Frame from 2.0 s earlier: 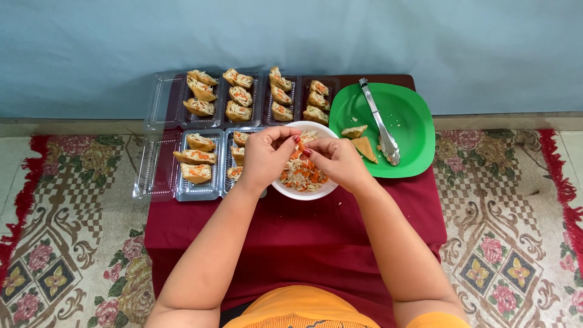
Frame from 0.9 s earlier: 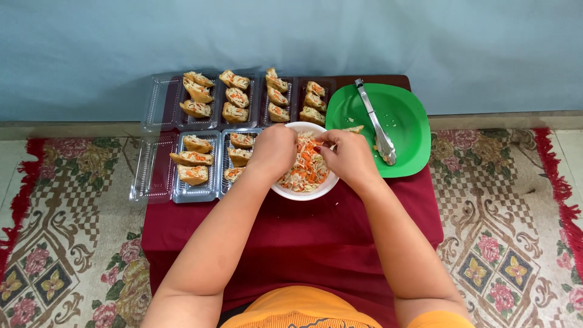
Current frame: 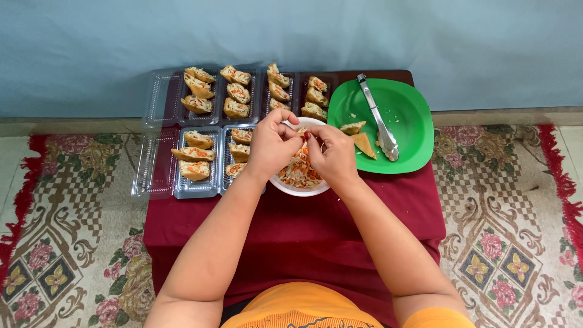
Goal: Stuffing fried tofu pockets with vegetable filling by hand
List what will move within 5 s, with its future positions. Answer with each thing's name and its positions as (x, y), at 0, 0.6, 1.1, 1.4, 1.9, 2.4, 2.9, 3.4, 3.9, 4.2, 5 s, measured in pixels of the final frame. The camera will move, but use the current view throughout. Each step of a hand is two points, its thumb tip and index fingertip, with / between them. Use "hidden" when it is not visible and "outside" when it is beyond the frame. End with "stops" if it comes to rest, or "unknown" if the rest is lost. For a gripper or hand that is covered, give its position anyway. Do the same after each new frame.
left hand: (296, 142)/(297, 127) (293, 151)/(295, 153) (298, 147)/(299, 130) (295, 139)/(292, 118) (295, 145)/(300, 138) (285, 147)/(284, 148) (298, 149)/(305, 140) (293, 145)/(297, 117) (305, 136)/(318, 126) (296, 139)/(304, 134) (295, 154)/(300, 153)
right hand: (309, 135)/(305, 135) (320, 147)/(313, 140) (313, 143)/(305, 140) (309, 134)/(304, 134) (319, 134)/(311, 134) (317, 148)/(310, 138) (311, 144)/(304, 137) (306, 140)/(301, 137) (312, 138)/(305, 140) (309, 144)/(307, 148) (310, 155)/(308, 148)

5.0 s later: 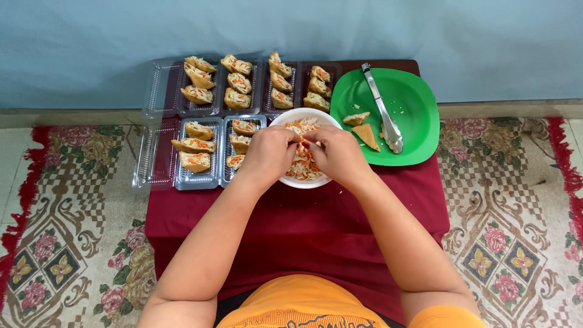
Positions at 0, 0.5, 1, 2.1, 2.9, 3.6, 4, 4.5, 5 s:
shredded carrot and cabbage filling: (304, 151) (306, 152) (307, 149) (305, 146) (307, 139) (311, 150) stops
left hand: (295, 144)/(299, 144) (303, 131)/(307, 129) (296, 145)/(297, 147) (289, 149)/(293, 151) (314, 160)/(313, 160) (303, 144)/(308, 139) (299, 140)/(306, 137) (300, 140)/(304, 135) (302, 135)/(307, 127)
right hand: (310, 146)/(307, 138) (313, 131)/(305, 131) (322, 141)/(315, 133) (327, 161)/(310, 156) (330, 136)/(324, 137) (322, 143)/(310, 130) (313, 137)/(306, 129) (312, 139)/(306, 138) (316, 132)/(309, 130)

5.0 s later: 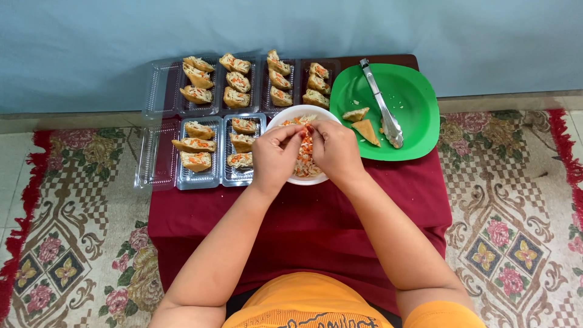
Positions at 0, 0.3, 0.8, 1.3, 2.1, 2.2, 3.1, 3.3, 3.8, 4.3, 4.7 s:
left hand: (301, 134)/(305, 126) (292, 134)/(293, 110) (297, 132)/(297, 92) (294, 125)/(299, 122) (300, 132)/(307, 111) (299, 134)/(304, 100) (286, 118)/(292, 121) (294, 118)/(292, 117) (291, 124)/(294, 129) (297, 126)/(299, 109) (295, 128)/(301, 125)
right hand: (315, 130)/(308, 129) (310, 133)/(305, 123) (314, 130)/(305, 129) (327, 125)/(320, 126) (317, 131)/(309, 124) (316, 132)/(308, 128) (320, 131)/(317, 128) (321, 136)/(319, 130) (323, 131)/(319, 125) (314, 126)/(308, 124) (322, 128)/(324, 127)

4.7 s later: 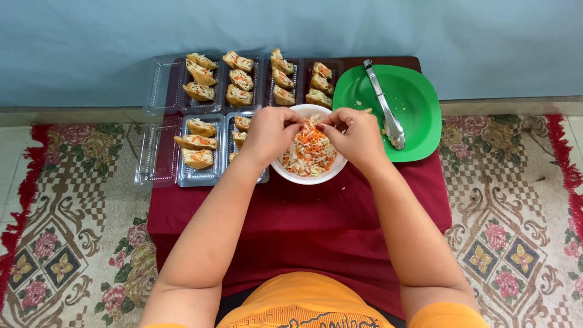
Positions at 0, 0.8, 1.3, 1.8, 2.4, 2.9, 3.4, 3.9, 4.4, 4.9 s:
left hand: (298, 127)/(304, 124) (297, 128)/(302, 124) (305, 126)/(309, 121) (298, 123)/(305, 122) (295, 129)/(299, 130) (306, 124)/(307, 123) (303, 126)/(306, 122) (302, 126)/(307, 124) (307, 116)/(314, 126) (295, 119)/(298, 123)
right hand: (325, 128)/(328, 127) (330, 133)/(324, 126) (316, 128)/(309, 128) (332, 131)/(326, 123) (322, 135)/(317, 125) (318, 122)/(314, 122) (325, 122)/(322, 119) (318, 127)/(312, 125) (320, 126)/(317, 124) (331, 132)/(321, 128)

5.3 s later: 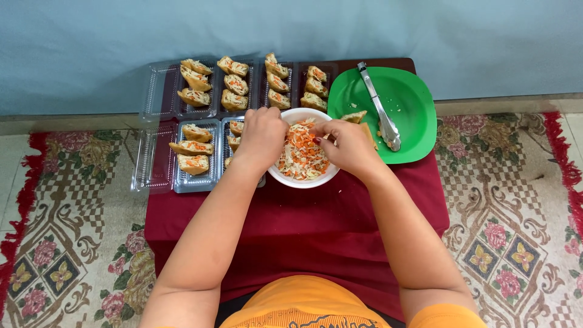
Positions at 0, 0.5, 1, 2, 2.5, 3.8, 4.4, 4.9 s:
left hand: (282, 128)/(284, 130) (299, 126)/(309, 122) (308, 112)/(313, 114) (300, 143)/(305, 138) (309, 130)/(311, 130) (303, 132)/(304, 129) (297, 131)/(300, 130) (304, 124)/(302, 123)
right hand: (322, 145)/(315, 136) (312, 130)/(306, 130) (315, 123)/(309, 129) (325, 135)/(317, 133) (332, 132)/(324, 124) (314, 128)/(314, 128) (317, 135)/(313, 130) (314, 129)/(311, 131)

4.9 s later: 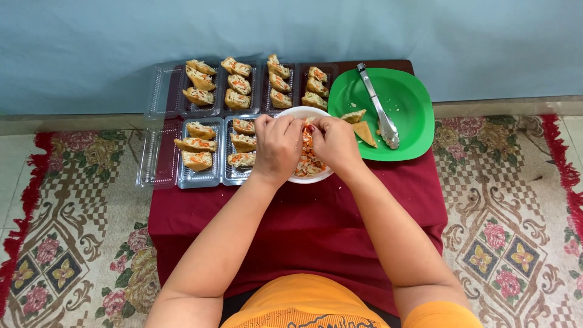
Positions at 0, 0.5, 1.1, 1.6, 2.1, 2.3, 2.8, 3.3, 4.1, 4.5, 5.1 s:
left hand: (305, 123)/(303, 122) (305, 126)/(305, 128) (313, 120)/(312, 127) (307, 129)/(315, 129) (302, 123)/(305, 101) (298, 135)/(306, 133) (280, 155)/(290, 137) (286, 168)/(276, 140) (284, 167)/(278, 137) stops
right hand: (315, 128)/(311, 130) (310, 129)/(307, 133) (331, 128)/(328, 118) (326, 129)/(321, 121) (315, 122)/(310, 123) (327, 136)/(321, 127) (324, 156)/(311, 129) (300, 156)/(297, 118) (321, 130)/(306, 119) (314, 162)/(296, 126) (317, 120)/(306, 111)

